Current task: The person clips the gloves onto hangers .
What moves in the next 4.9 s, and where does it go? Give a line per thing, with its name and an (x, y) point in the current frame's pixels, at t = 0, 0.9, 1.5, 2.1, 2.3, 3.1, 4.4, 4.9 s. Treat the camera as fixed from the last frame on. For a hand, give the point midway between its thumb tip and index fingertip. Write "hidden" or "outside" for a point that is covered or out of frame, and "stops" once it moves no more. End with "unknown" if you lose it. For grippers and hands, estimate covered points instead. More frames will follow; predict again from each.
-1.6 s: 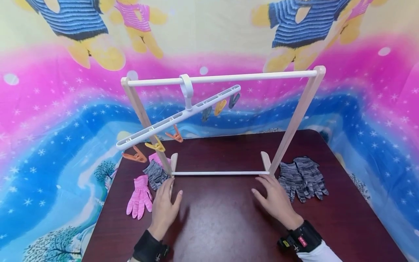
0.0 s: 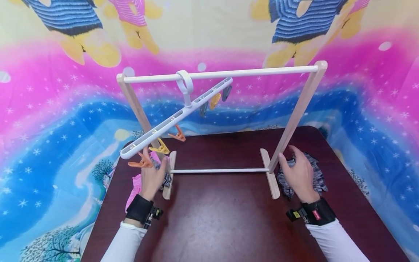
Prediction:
left hand: (157, 150) (163, 150) (163, 148) (163, 152) (163, 151) (162, 156) (162, 156) (163, 160)
right hand: (288, 151) (281, 143) (281, 145) (281, 143) (281, 143) (282, 144) stops

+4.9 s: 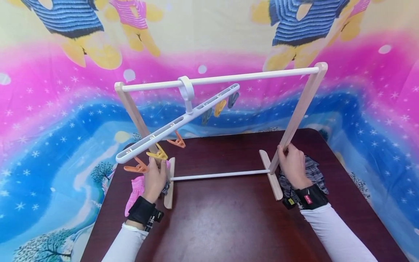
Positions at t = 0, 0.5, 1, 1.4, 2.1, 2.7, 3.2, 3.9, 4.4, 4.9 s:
left hand: (164, 162) (166, 165) (164, 167) (165, 173) (171, 183) (181, 190) (178, 193) (161, 195) (153, 195) (148, 194)
right hand: (283, 149) (281, 151) (283, 156) (285, 161) (280, 174) (261, 185) (250, 190) (236, 197) (227, 205) (213, 214)

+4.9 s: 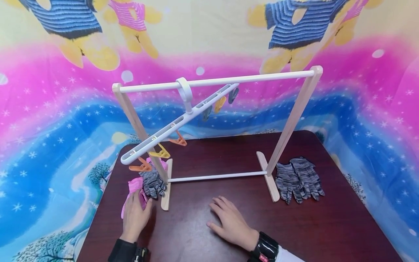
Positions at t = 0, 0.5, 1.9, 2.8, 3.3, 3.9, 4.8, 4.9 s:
pink knit glove: (134, 191) (134, 192) (132, 195) (133, 189) (135, 188) (142, 184) stops
left hand: (145, 195) (141, 196) (128, 206) (133, 195) (135, 194) (143, 191) (140, 189) (139, 189)
right hand: (210, 215) (202, 219) (205, 215) (202, 204) (197, 196) (184, 189) (159, 182) (156, 181)

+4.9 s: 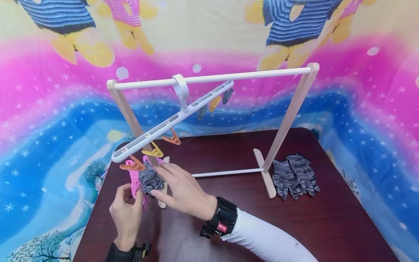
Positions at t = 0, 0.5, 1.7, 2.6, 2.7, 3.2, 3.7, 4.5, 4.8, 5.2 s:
white hanger with colored clips: (183, 114) (183, 114) (183, 114) (183, 114) (183, 114) (192, 112) (210, 108) (216, 105) (215, 103) (212, 101)
pink knit glove: (136, 183) (135, 183) (136, 185) (138, 189) (139, 190) (143, 184) (146, 181) (160, 179) stops
left hand: (136, 187) (136, 187) (138, 188) (140, 188) (141, 188) (144, 187) (146, 187) (158, 182) (158, 182) (159, 179)
right hand: (153, 180) (143, 175) (135, 167) (128, 167) (130, 167) (142, 165) (152, 151) (157, 146) (158, 145) (160, 144)

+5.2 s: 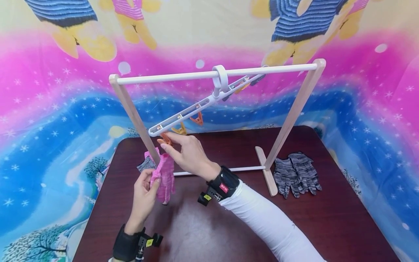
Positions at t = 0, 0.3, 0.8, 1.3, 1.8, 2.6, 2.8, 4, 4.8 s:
right hand: (162, 140) (162, 141) (161, 142) (161, 143) (161, 146) (160, 148) stops

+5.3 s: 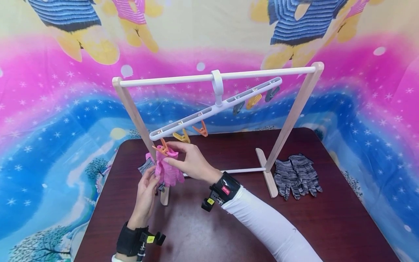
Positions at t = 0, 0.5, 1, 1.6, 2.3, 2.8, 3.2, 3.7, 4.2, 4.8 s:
left hand: (160, 170) (160, 172) (160, 175) (164, 183) (173, 187) (183, 191) (193, 192) (202, 192) (210, 193) (218, 194)
right hand: (166, 153) (171, 155) (180, 156) (199, 161) (209, 175) (219, 180) (227, 180) (240, 181) (253, 181) (265, 177)

